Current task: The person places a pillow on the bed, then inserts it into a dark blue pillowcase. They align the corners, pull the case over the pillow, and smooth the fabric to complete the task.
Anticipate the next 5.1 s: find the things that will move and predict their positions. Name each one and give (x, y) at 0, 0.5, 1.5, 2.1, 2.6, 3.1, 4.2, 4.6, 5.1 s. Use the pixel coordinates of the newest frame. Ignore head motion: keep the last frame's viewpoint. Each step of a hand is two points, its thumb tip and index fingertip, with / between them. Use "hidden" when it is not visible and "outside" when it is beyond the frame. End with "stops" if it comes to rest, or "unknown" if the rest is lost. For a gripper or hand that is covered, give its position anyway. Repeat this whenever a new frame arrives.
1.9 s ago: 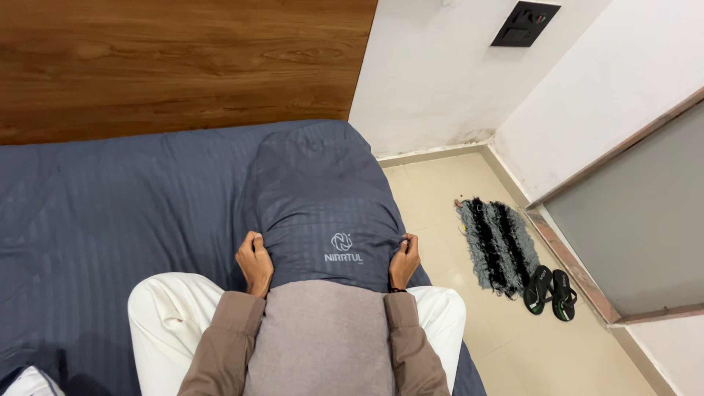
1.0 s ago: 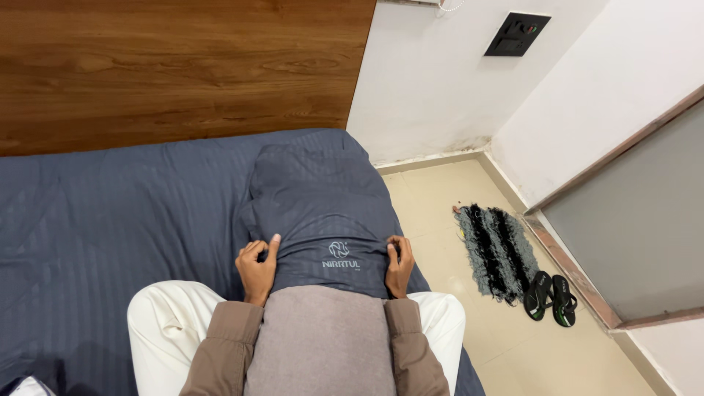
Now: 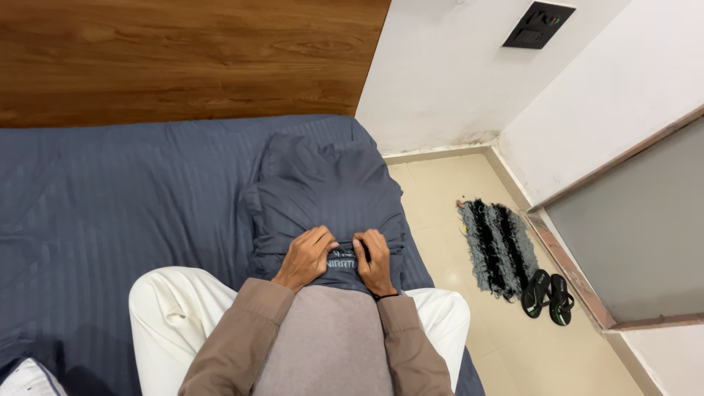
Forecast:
grey-mauve pillow: (330, 334) (323, 333) (322, 336) (320, 341) (322, 341) (327, 338) (322, 342) (319, 341) (315, 338)
left hand: (336, 243)/(331, 243) (291, 230)/(285, 238) (258, 253)/(262, 240) (261, 259)/(262, 254) (272, 228)/(276, 218) (330, 234)/(329, 224) (327, 233)/(325, 230) (298, 228)/(297, 224) (279, 228)/(277, 225)
right hand: (356, 241)/(356, 240) (373, 241)/(378, 240) (403, 253)/(401, 245) (408, 258)/(403, 259) (399, 237)/(398, 223) (357, 234)/(358, 221) (358, 235)/(357, 232) stops

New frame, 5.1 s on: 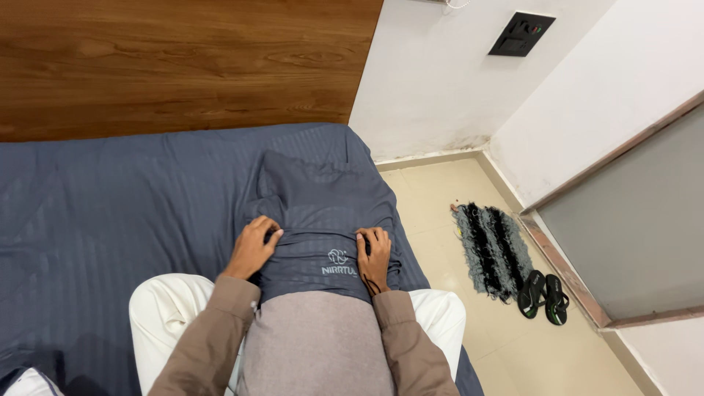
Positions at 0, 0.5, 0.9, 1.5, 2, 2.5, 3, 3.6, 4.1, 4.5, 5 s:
dark blue pillowcase: (323, 223) (324, 226) (323, 230) (327, 227) (327, 224) (326, 226) (327, 230) (328, 232) (334, 163) (327, 194) (329, 195)
grey-mauve pillow: (318, 337) (317, 340) (317, 341) (316, 335) (314, 333) (315, 335) (313, 339) (319, 338) (323, 283) (322, 293) (324, 293)
left hand: (280, 231)/(278, 229) (262, 225)/(262, 224) (258, 240)/(260, 239) (276, 235)/(276, 221) (274, 229)/(271, 222) (260, 222)/(262, 213) (269, 248)/(269, 239) (268, 244)/(267, 240) (268, 170)/(267, 168) (273, 202)/(270, 197) (275, 198)/(277, 196)
right hand: (359, 235)/(357, 234) (367, 234)/(366, 234) (366, 235)/(365, 235) (337, 229)/(338, 224) (330, 233)/(330, 230) (334, 235)/(334, 232) (340, 236)/(343, 235) (395, 242)/(395, 242) (404, 175)/(404, 177) (391, 209)/(393, 205) (393, 207)/(391, 206)

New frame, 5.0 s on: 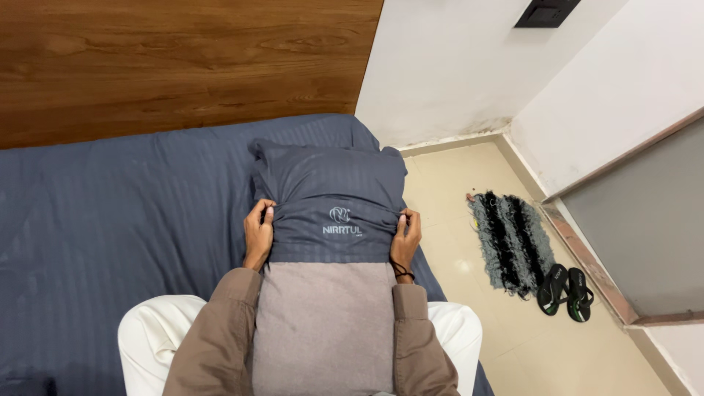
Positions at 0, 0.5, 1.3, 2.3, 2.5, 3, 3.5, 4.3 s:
grey-mauve pillow: (326, 316) (328, 317) (339, 330) (342, 320) (343, 324) (347, 324) (350, 322) (350, 313)
left hand: (269, 207)/(272, 205) (272, 216)/(275, 205) (259, 262)/(259, 250) (252, 277)/(257, 261) (265, 279)/(271, 257) (289, 286)/(295, 278) (342, 282)/(347, 274) (393, 246)/(396, 241)
right hand: (404, 216)/(401, 214) (401, 218)/(400, 213) (288, 324)/(283, 293) (266, 320)/(272, 281) (274, 327)/(281, 290) (279, 329)/(295, 287) (320, 322)/(342, 283) (403, 257)/(387, 259)

